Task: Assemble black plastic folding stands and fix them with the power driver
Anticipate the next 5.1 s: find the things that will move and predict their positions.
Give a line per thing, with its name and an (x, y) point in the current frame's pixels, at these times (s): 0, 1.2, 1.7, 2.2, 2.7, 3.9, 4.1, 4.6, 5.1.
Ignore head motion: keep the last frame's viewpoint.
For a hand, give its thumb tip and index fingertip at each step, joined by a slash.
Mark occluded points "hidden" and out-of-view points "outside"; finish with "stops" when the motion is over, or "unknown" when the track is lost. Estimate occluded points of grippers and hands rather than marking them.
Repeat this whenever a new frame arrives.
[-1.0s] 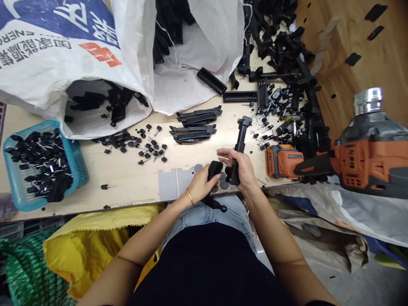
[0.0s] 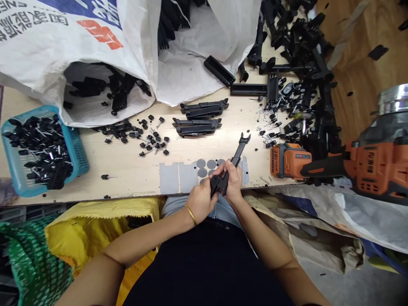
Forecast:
black stand base with hinged link: (215, 189) (202, 162) (202, 157) (200, 156) (200, 156) (203, 153) (204, 157) (204, 156) (212, 154)
black-headed metal pin: hidden hidden hidden (157, 126) (171, 144) (182, 150) hidden hidden hidden
left hand: (215, 192)/(213, 181) (207, 162)/(214, 155) (209, 164)/(219, 155) (158, 125)/(158, 117) (174, 145)/(168, 140) (182, 151)/(185, 149) (184, 159)/(186, 153) (194, 163)/(190, 150) (208, 159)/(205, 154)
right hand: (228, 159)/(224, 172) (222, 168)/(223, 159) (273, 117)/(278, 111) (281, 112)/(287, 99) (224, 151)/(224, 148) (221, 166)/(221, 152) (223, 166)/(222, 152) (222, 165)/(221, 151) (220, 161)/(218, 149)

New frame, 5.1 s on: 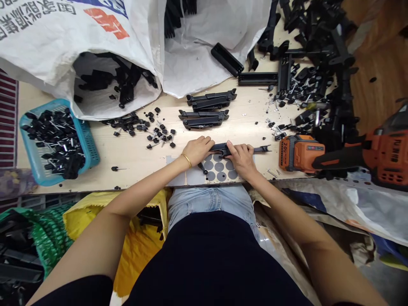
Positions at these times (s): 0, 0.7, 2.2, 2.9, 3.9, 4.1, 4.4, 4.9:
black plastic forked arm: (250, 150) (256, 132) (267, 133) (220, 198) (208, 116) (209, 111) (204, 105) (210, 115)
black stand base with hinged link: (218, 148) (225, 173) (229, 157) (203, 199) (210, 126) (210, 120) (208, 115) (213, 124)
black plastic channel base: (227, 59) (227, 59) (227, 59) (227, 59) (227, 59) (227, 59) (230, 58) (251, 140)
black folded plastic stand: (203, 119) (203, 119) (203, 119) (203, 119) (211, 110) (213, 106) stops
left hand: (214, 152)/(211, 147) (234, 179)/(228, 170) (225, 166)/(222, 142) (212, 211)/(216, 189) (228, 139)/(229, 116) (226, 129)/(229, 110) (227, 127)/(228, 106) (136, 93)/(130, 92)
right hand: (227, 155)/(224, 142) (242, 141)/(232, 150) (248, 135)/(242, 140) (213, 207)/(225, 214) (227, 110)/(225, 108) (239, 74)/(234, 75) (240, 60)/(242, 59) (263, 147)/(264, 146)

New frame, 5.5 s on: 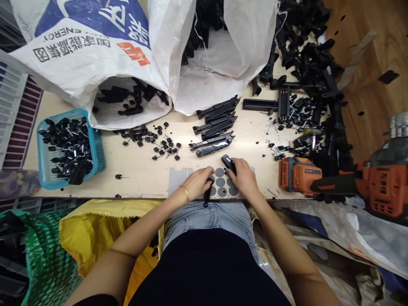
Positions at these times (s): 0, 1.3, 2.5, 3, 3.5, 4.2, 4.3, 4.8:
black plastic channel base: (231, 166) (225, 150) (225, 168) (225, 169) (225, 169) (228, 171) stops
short black plastic link: (208, 192) (212, 166) (216, 165) (216, 164) (217, 166) (213, 160) (213, 159) (216, 177)
left hand: (206, 182)/(212, 177) (212, 169)/(215, 160) (219, 168)/(220, 162) (220, 164)/(222, 159) (220, 164)/(223, 160) (217, 159)/(219, 153) (217, 159)/(219, 153) (220, 169)/(229, 159)
right hand: (229, 168)/(229, 161) (225, 153)/(226, 151) (222, 170)/(221, 160) (222, 172)/(220, 159) (222, 173)/(221, 159) (282, 84)/(283, 81) (283, 87)/(281, 83) (280, 107)/(276, 100)

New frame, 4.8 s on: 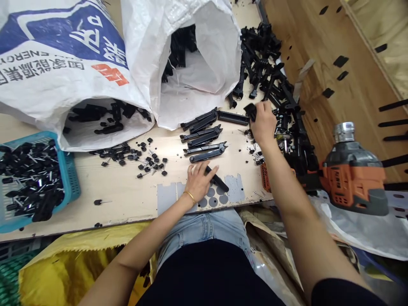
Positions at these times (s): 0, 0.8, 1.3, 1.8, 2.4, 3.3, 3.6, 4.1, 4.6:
black plastic channel base: (217, 179) (209, 188) (210, 196) (210, 204) (211, 204) (200, 177) (200, 178) (198, 177) (197, 177)
short black plastic link: (206, 186) (214, 221) (218, 229) (216, 235) (210, 240) hidden hidden (186, 190) (186, 190)
black plastic forked arm: (252, 113) (248, 168) (227, 170) (231, 177) (235, 178) (229, 183) (233, 180) (222, 182) (229, 180)
black-headed metal pin: hidden hidden (232, 136) (232, 136) (232, 136) (232, 136) (232, 134) (222, 176) (222, 174)
black-headed metal pin: hidden hidden hidden hidden hidden hidden hidden (164, 157) (174, 169)
left hand: (209, 178)/(217, 168) (216, 188)/(213, 190) (214, 199)/(213, 193) (210, 205)/(210, 198) (210, 208)/(211, 203) (207, 181)/(213, 173) (210, 183)/(214, 174) (166, 159)/(166, 155) (179, 170)/(176, 166)
right hand: (255, 118)/(251, 112) (242, 178)/(240, 180) (220, 174)/(221, 187) (221, 179)/(220, 191) (224, 183)/(222, 195) (237, 172)/(238, 176) (234, 138)/(230, 134) (225, 174)/(223, 173) (215, 176)/(213, 175)

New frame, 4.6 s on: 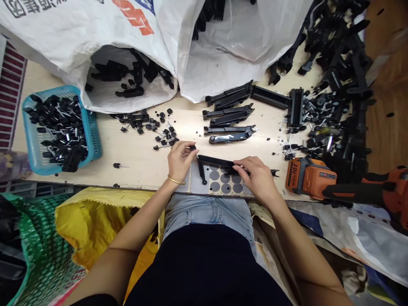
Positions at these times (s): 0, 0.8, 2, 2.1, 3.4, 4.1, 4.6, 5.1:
black plastic channel base: (215, 162) (219, 162) (220, 161) (219, 161) (217, 161) (230, 185) (222, 199) (220, 194)
short black plastic link: (202, 173) (202, 173) (203, 173) (203, 175) hidden (241, 214) (231, 228) (229, 226)
black plastic forked arm: (250, 172) (246, 172) (255, 170) (254, 170) (253, 173) (268, 157) (263, 165) (258, 159)
black-headed metal pin: (193, 148) (198, 156) hidden hidden hidden hidden hidden hidden
left hand: (198, 150)/(195, 145) (201, 157)/(200, 154) (203, 158)/(203, 157) (201, 161)/(202, 153) (206, 166)/(206, 152) (237, 193)/(233, 194) (228, 183)/(236, 178) (223, 176)/(233, 174)
right hand: (237, 164)/(234, 163) (247, 159)/(242, 158) (242, 173)/(233, 160) (242, 175)/(236, 160) (216, 177)/(203, 168) (258, 159)/(244, 171) (249, 171)/(236, 181) (245, 163)/(236, 175)

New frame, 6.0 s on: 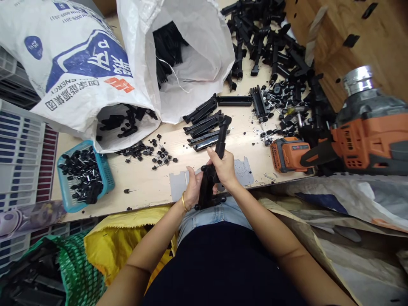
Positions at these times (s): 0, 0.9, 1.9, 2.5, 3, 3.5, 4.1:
black plastic channel base: (206, 187) (202, 219) (210, 161) (203, 151) stops
short black plastic link: (214, 201) (190, 221) hidden hidden hidden hidden hidden
black plastic forked arm: (221, 144) (227, 225) (212, 157) (201, 145) stops
black plastic channel base: (234, 101) (234, 101) (234, 101) (237, 101) (248, 121) (234, 168) (219, 174)
short black plastic link: hidden hidden hidden hidden hidden (145, 138) (208, 174)
left hand: (188, 165)/(219, 173) (203, 228)/(220, 203) (221, 168)/(228, 157) (214, 151)/(219, 142) (160, 132)/(161, 125) (153, 145)/(149, 141) (210, 176)/(209, 169)
right hand: (209, 147)/(211, 160) (229, 231)/(241, 223) (232, 128)/(233, 125) (212, 101)/(216, 97) (241, 127)/(249, 116) (230, 171)/(229, 158) (219, 179)/(214, 166)

